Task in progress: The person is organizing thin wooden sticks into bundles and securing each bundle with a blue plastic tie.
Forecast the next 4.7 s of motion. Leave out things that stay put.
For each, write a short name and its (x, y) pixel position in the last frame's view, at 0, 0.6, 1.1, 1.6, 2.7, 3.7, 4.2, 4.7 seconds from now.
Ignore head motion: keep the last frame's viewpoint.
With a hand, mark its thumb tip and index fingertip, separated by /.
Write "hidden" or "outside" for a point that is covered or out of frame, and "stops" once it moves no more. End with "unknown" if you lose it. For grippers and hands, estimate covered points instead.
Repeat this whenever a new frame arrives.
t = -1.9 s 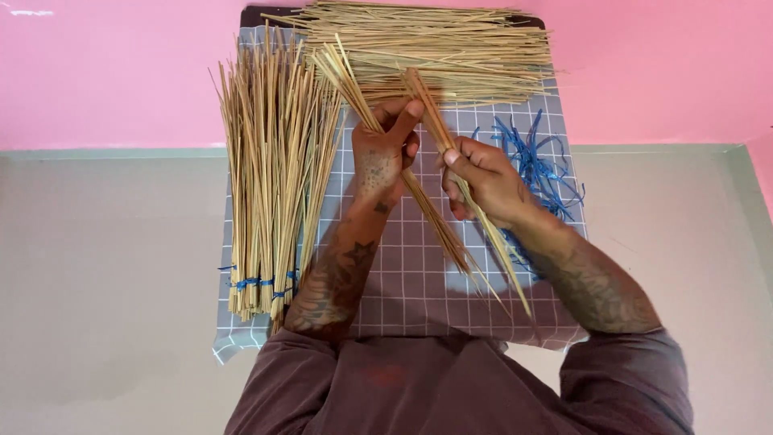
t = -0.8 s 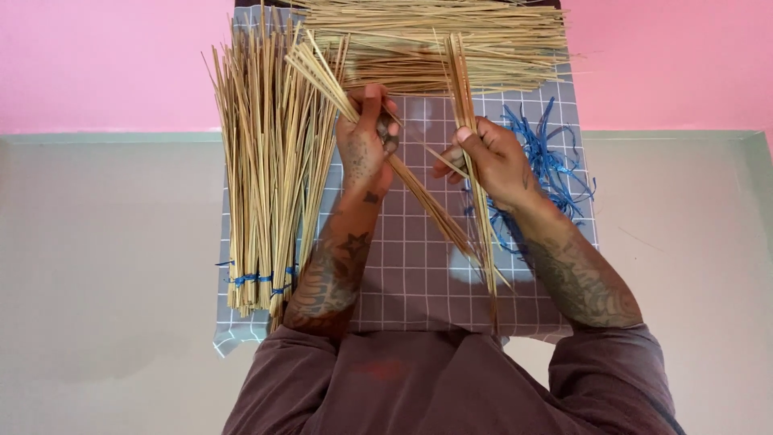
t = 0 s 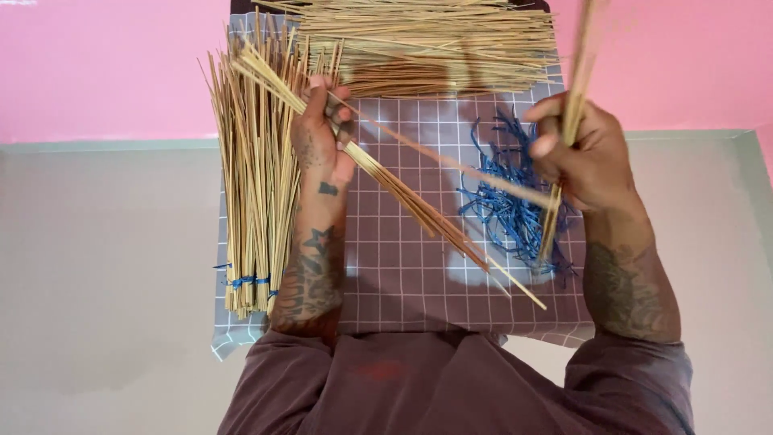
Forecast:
thick bundle of wooden sticks: (372, 167) (370, 164) (414, 142) (414, 141) (287, 180) (396, 100) (403, 153) (422, 174)
small bunch of wooden sticks: (568, 133) (632, 131) (532, 107) (584, 105) (679, 107) (532, 124) (546, 134) (478, 179)
thin wooden stick: (441, 157) (680, 120) hidden hidden hidden hidden hidden hidden
thin wooden stick: hidden hidden (486, 103) (472, 75) (307, 131) (404, 42) hidden hidden
left hand: (319, 83)/(329, 83) (343, 77)/(359, 72) (464, 144)/(478, 87) (457, 109)/(479, 58) (411, 217)/(390, 132) (475, 45)/outside (374, 62)/(412, 70) (435, 98)/(444, 101)
right hand: (533, 140)/(529, 124) (569, 143)/(562, 130) (457, 114)/(452, 120) (544, 91)/(501, 65) (724, 58)/(664, 73) (465, 154)/(476, 180) (515, 111)/(480, 141) (445, 123)/(438, 161)

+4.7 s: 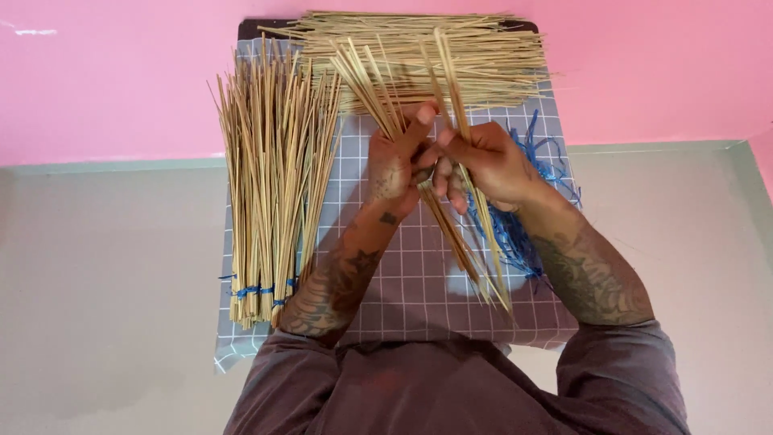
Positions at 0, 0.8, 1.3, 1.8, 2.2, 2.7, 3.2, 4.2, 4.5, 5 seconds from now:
thick bundle of wooden sticks: (420, 179) (369, 168) (312, 182) (349, 183) (395, 166) (422, 186) (407, 185) (408, 186) (407, 190) (400, 191)
small bunch of wooden sticks: (473, 181) (501, 158) (544, 141) (546, 126) (473, 127) (482, 143) (463, 182) (471, 182) (460, 190) (460, 190)
thin wooden stick: hidden (431, 145) (414, 108) (488, 91) (416, 151) hidden hidden hidden hidden hidden
left hand: (430, 107)/(438, 110) (350, 99)/(357, 100) (282, 127)/(292, 133) (350, 137)/(350, 147) (381, 106)/(413, 109) (404, 125)/(423, 132) (418, 123)/(417, 125) (363, 133)/(378, 134) (391, 130)/(398, 140) (363, 132)/(383, 148)
right hand: (440, 130)/(434, 166) (476, 117)/(456, 138) (534, 92)/(503, 94) (541, 52)/(530, 62) (409, 120)/(427, 141) (438, 94)/(429, 123) (419, 144)/(437, 183) (444, 137)/(439, 161) (424, 151)/(429, 178) (432, 144)/(420, 181)

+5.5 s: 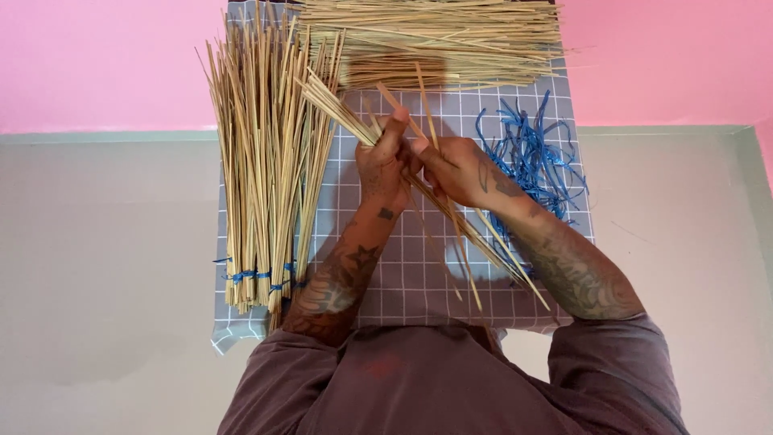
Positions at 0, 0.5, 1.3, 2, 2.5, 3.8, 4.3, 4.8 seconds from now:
thick bundle of wooden sticks: (407, 176) (390, 170) (388, 170) (397, 170) (394, 161) (401, 179) (403, 177) (408, 185)
thin wooden stick: (448, 187) (491, 178) (575, 122) (563, 187) (464, 183) hidden hidden hidden
left hand: (401, 113)/(401, 129) (360, 110)/(363, 112) (339, 104)/(362, 109) (350, 105)/(375, 108) (389, 106)/(402, 99) (356, 115)/(379, 116) (368, 114)/(392, 123) (341, 118)/(381, 122)
right hand: (414, 134)/(430, 181) (474, 113)/(451, 144) outside/(663, 32) (578, 28)/(560, 48) (412, 129)/(410, 134) unknown

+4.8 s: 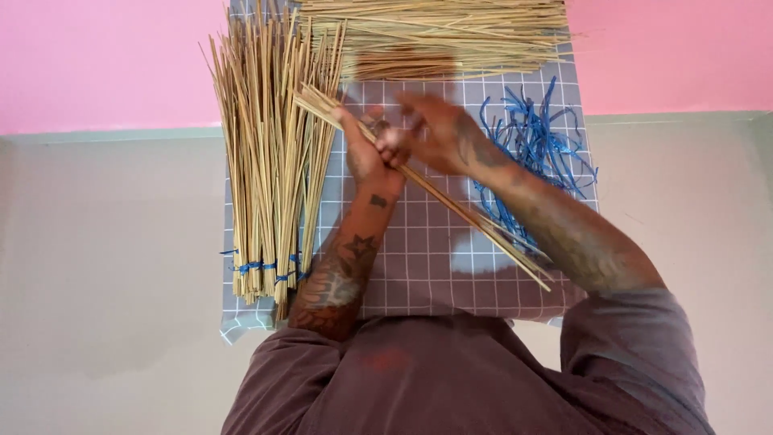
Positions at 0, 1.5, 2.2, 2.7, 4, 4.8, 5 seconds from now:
thick bundle of wooden sticks: (411, 175) (463, 108) (466, 106) (333, 253) (387, 219) (381, 218) (380, 222)
left hand: (343, 108)/(382, 112) (426, 195)/(430, 199) (433, 199)/(411, 144) (436, 248)/(426, 199) (417, 169)/(426, 184) (408, 169)/(417, 180) (409, 169)/(418, 178)
right hand: (386, 138)/(389, 100) (424, 108)/(422, 137) (419, 152)/(419, 172) (431, 191)/(437, 191) (458, 19)/(452, 14) outside unknown

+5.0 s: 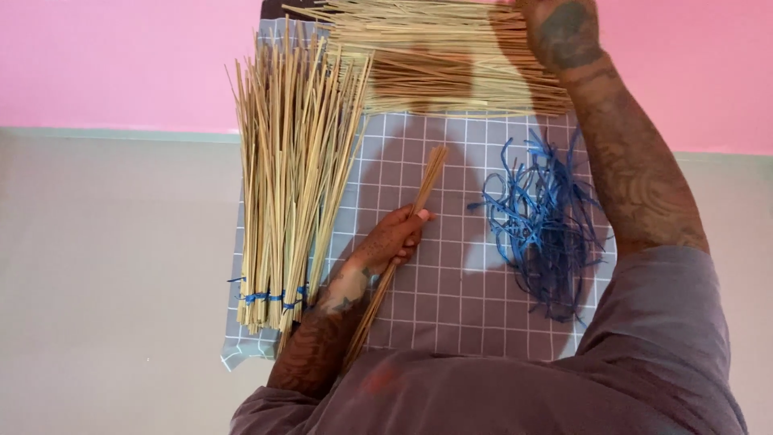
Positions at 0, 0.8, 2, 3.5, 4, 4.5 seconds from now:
thin wooden stick: hidden (451, 200) (401, 267) hidden hidden hidden
thin wooden stick: hidden hidden hidden hidden (537, 21) (479, 122)

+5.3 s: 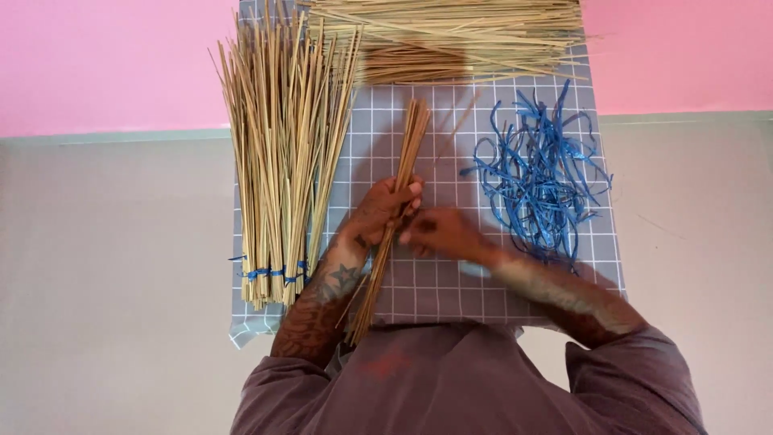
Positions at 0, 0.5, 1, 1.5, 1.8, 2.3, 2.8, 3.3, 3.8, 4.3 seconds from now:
thin wooden stick: (393, 236) (406, 202) hidden hidden hidden hidden hidden hidden hidden hidden
thin wooden stick: hidden hidden (476, 40) (518, 11) (499, 37) (455, 56) (497, 118) (503, 127) (401, 210) hidden
left hand: (420, 184)/(422, 184) (421, 189)/(429, 186) (415, 181)/(423, 185) (412, 180)/(422, 184) (412, 180)/(421, 183) (414, 178)/(422, 183) (427, 201)/(428, 200) (429, 204)/(428, 205) (422, 187)/(431, 195) (418, 186)/(423, 194)
right hand: (407, 230)/(411, 224) (457, 95)/(458, 89) (508, 68)/(504, 59) (540, 8)/(537, 8) (505, 55)/(501, 53) (455, 144)/(457, 136) (497, 103)/(508, 91) (593, 16)/outside (445, 95)/(442, 85) (522, 41)/(523, 42)

